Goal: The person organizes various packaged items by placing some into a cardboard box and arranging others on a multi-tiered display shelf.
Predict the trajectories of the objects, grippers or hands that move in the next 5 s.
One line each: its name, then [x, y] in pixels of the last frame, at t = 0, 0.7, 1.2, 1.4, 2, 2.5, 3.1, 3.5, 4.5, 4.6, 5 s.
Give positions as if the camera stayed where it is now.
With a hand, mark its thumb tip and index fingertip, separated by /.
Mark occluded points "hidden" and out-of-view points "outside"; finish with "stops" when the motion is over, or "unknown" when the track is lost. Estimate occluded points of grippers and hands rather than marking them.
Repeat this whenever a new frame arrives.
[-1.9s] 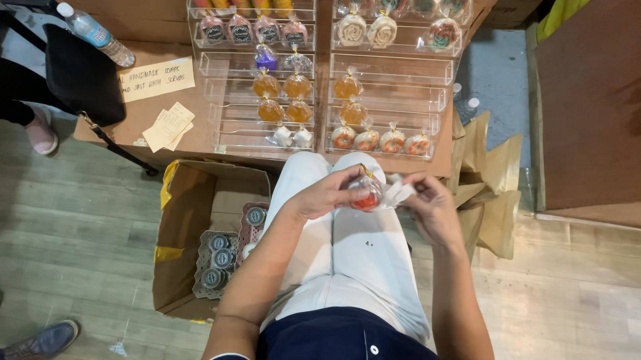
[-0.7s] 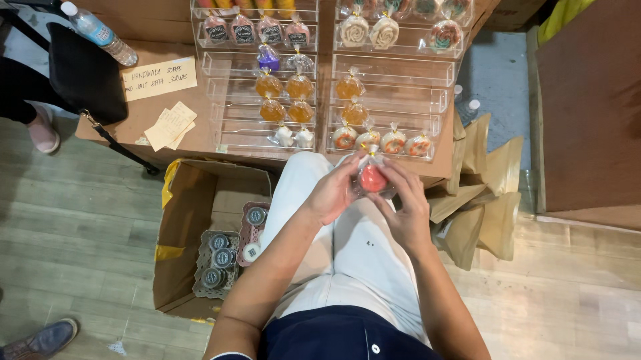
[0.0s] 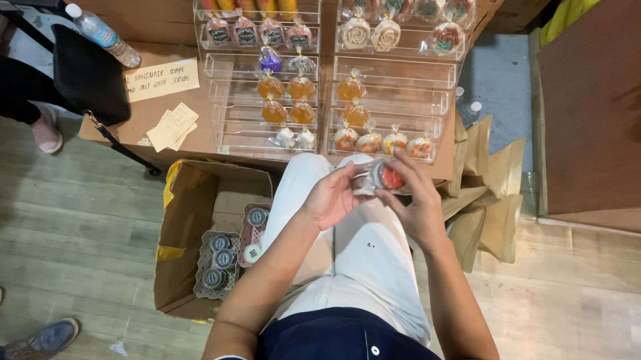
red soap in clear wrapper: [389, 176] [382, 182] [385, 182] [383, 182] [383, 177] [379, 181] [366, 196] [367, 190] [374, 187] [374, 187] [381, 181]
white tissue: [363, 183] [367, 174] [356, 176] [351, 179] [365, 182] [360, 173] [363, 169] [371, 165] [350, 180] [352, 187] [358, 181]
left hand: [355, 168]/[377, 170] [367, 193]/[369, 169] [369, 192]/[362, 169] [366, 192]/[357, 180] [356, 175]/[367, 178] [345, 170]/[360, 180] [338, 167]/[371, 185] [363, 178]/[370, 177] [355, 186]/[353, 167] [360, 189]/[362, 171] [365, 192]/[360, 180]
right hand: [372, 198]/[383, 167] [371, 198]/[380, 173] [387, 193]/[400, 170] [384, 193]/[399, 170] [381, 188]/[401, 166] [375, 193]/[392, 170] [367, 201]/[371, 176] [371, 196]/[396, 168] [380, 194]/[394, 180] [378, 193]/[393, 180] [388, 188]/[403, 177]

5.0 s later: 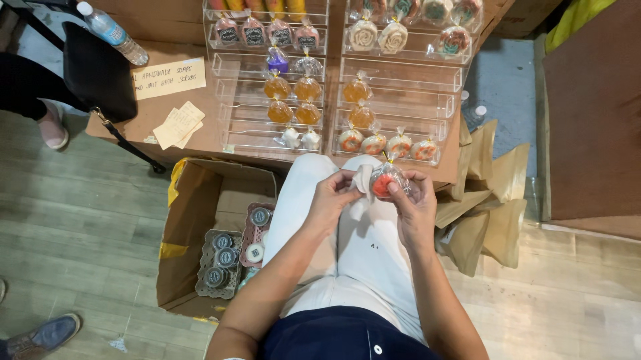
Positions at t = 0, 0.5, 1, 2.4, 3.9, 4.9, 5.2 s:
red soap in clear wrapper: [386, 183] [397, 178] [370, 182] [322, 145] [226, 49] [226, 58] [220, 60]
white tissue: [363, 182] [336, 182] [352, 179] [311, 153] [210, 55] [212, 58] [219, 85]
left hand: [370, 193]/[364, 181] [343, 187]/[338, 178] [344, 183]/[355, 176] [332, 178]/[331, 179] [229, 57]/[220, 44] [227, 57]/[212, 53] [221, 78]/[225, 74]
right hand: [393, 190]/[408, 179] [407, 186]/[419, 174] [367, 199]/[382, 173] [318, 153]/[339, 140] [224, 63]/[222, 38] [232, 68]/[220, 47] [217, 92]/[216, 76]

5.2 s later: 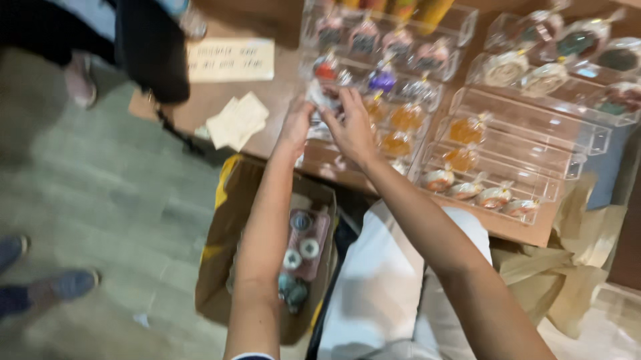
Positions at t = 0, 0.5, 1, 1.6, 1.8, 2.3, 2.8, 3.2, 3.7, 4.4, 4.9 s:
white tissue: [319, 102] [293, 214] [284, 254] [292, 261] [296, 260] [298, 257] [289, 248] [297, 237] [429, 239] [507, 291] [481, 274]
red soap in clear wrapper: hidden hidden hidden hidden hidden [273, 284] [284, 266] [304, 250] [418, 242] [469, 257] [471, 243]
left hand: [323, 93]/[324, 84] [295, 212]/[291, 204] [264, 284]/[269, 287] [283, 287]/[281, 288] [290, 296]/[289, 294] [282, 289]/[281, 288] [283, 255]/[286, 251] [282, 230]/[309, 226] [408, 207]/[427, 215] [465, 237]/[481, 248] [462, 231]/[474, 228]
right hand: [319, 113]/[321, 93] [286, 226]/[282, 207] [284, 251]/[274, 246] [292, 262]/[288, 255] [297, 261]/[294, 253] [301, 261]/[298, 253] [295, 253]/[288, 249] [311, 245]/[302, 243] [429, 263]/[422, 253] [490, 314]/[502, 302] [480, 294]/[480, 290]

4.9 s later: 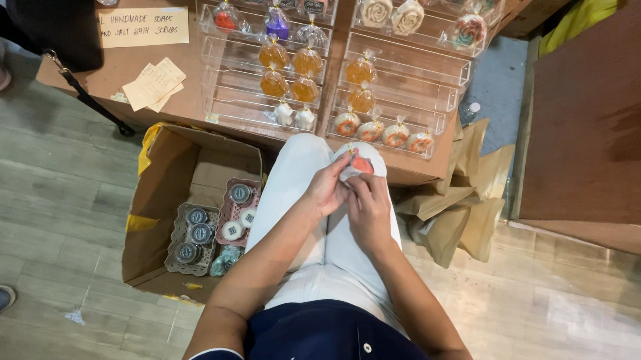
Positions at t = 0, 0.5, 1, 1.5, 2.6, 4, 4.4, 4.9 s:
white tissue: [351, 173] [372, 154] [379, 162] [383, 162] [414, 162] [408, 172] [388, 158] [386, 158]
red soap in clear wrapper: [361, 166] [351, 183] [355, 168] [360, 169] [389, 175] [387, 174] [398, 170] [406, 168]
left hand: [350, 154]/[363, 154] [344, 157]/[371, 167] [336, 149]/[365, 153] [362, 163]/[369, 151] [382, 145]/[399, 159] [390, 168]/[393, 156] [395, 169]/[401, 154] [398, 185]/[400, 151]
right hand: [354, 192]/[349, 185] [359, 186]/[352, 173] [372, 194]/[365, 183] [384, 185]/[384, 175] [418, 179]/[422, 172] [397, 182]/[413, 165] [395, 178]/[416, 152] [404, 178]/[422, 156]

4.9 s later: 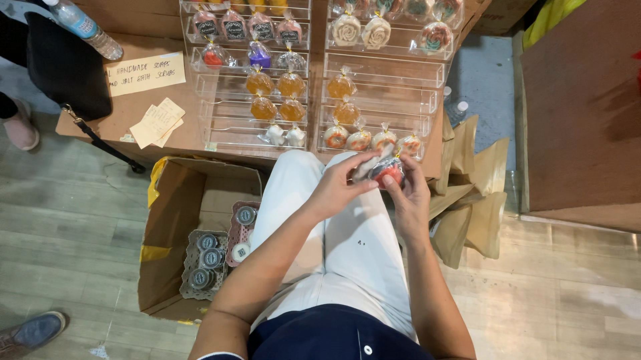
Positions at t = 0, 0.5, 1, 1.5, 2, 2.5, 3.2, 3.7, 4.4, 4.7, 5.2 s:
white tissue: [367, 166] [360, 171] [365, 167] [359, 160] [332, 127] [317, 123] [314, 87] [311, 112] [308, 114] [303, 110] [303, 112]
red soap in clear wrapper: [388, 173] [390, 174] [385, 178] [371, 171] [345, 141] [346, 105] [318, 107] [318, 118] [322, 124] [321, 117] [319, 114]
left hand: [380, 190]/[379, 158] [372, 183]/[368, 173] [362, 171]/[369, 171] [366, 175]/[367, 155] [332, 153]/[327, 138] [318, 122]/[315, 126] [331, 113]/[330, 101] [337, 139]/[332, 114] [337, 154]/[331, 117] [323, 129]/[321, 117] [300, 117]/[303, 109]
right hand: [387, 182]/[402, 160] [390, 182]/[405, 163] [382, 184]/[396, 160] [368, 177]/[378, 153] [344, 153]/[357, 126] [351, 115]/[363, 91] [331, 125]/[334, 92] [329, 121]/[329, 106] [325, 134]/[329, 113] [322, 130]/[328, 109] [320, 118]/[331, 101]

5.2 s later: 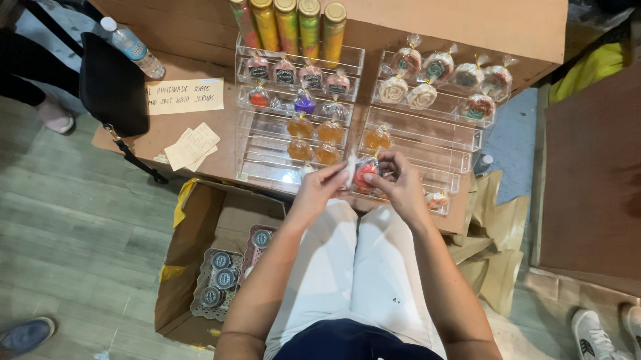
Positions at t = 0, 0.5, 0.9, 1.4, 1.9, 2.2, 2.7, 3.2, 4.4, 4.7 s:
white tissue: [350, 171] [336, 172] [333, 171] [322, 162] [251, 96] [248, 93] [258, 96] [268, 99] [303, 96] hidden
red soap in clear wrapper: [366, 176] [364, 176] [363, 176] [354, 174] [296, 107] [271, 83] [277, 92] hidden hidden hidden
left hand: [347, 178]/[348, 167] [345, 184]/[340, 173] [346, 183]/[338, 170] [317, 172]/[321, 162] [271, 104]/[254, 88] [266, 102]/[256, 87] [262, 102]/[253, 88] [274, 110]/[270, 90] [316, 101]/[304, 89] [313, 95]/[306, 90]
right hand: [366, 182]/[378, 164] [362, 182]/[373, 163] [364, 183]/[374, 165] [357, 178]/[365, 160] [287, 118]/[293, 89] [269, 101]/[266, 77] [275, 102]/[267, 86] [270, 94]/[268, 87] [332, 111]/[338, 97] [334, 110]/[335, 97]

